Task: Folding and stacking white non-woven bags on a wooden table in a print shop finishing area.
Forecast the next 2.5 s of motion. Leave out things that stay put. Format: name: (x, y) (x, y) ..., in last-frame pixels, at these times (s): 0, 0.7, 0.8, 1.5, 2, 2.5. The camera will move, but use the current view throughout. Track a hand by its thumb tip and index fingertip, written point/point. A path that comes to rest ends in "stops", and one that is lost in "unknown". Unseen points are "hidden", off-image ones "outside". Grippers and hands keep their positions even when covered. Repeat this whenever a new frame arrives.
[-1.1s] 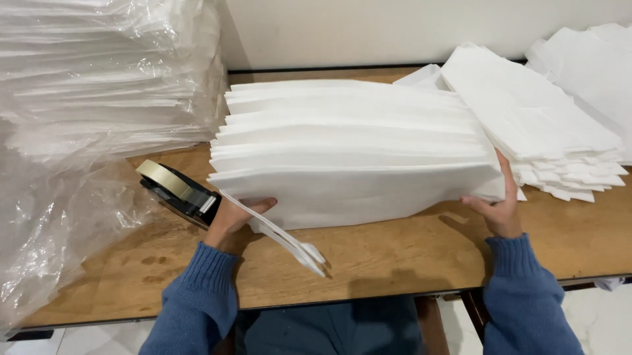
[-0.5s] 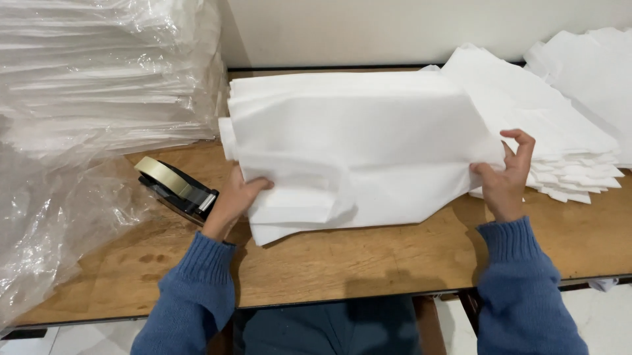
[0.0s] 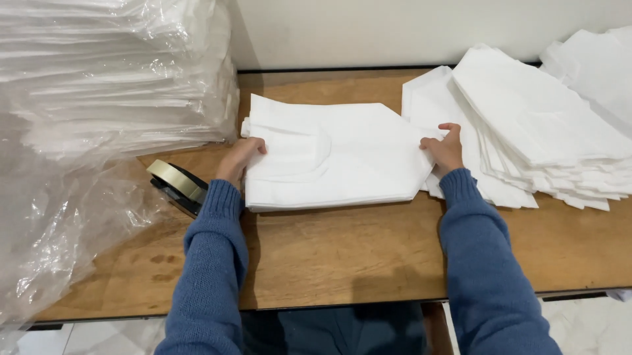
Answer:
stack of white non-woven bags: (338, 155) (332, 153) (332, 153) (328, 124) (316, 91) (316, 87)
left hand: (270, 155)/(259, 147) (299, 237)/(294, 243) (298, 233)/(292, 241) (296, 189)/(292, 198) (293, 149)/(291, 156) (285, 140)/(288, 150)
right hand: (422, 146)/(440, 129) (394, 213)/(398, 215) (396, 212)/(390, 209) (378, 185)/(376, 180) (354, 147)/(357, 146) (360, 135)/(357, 139)

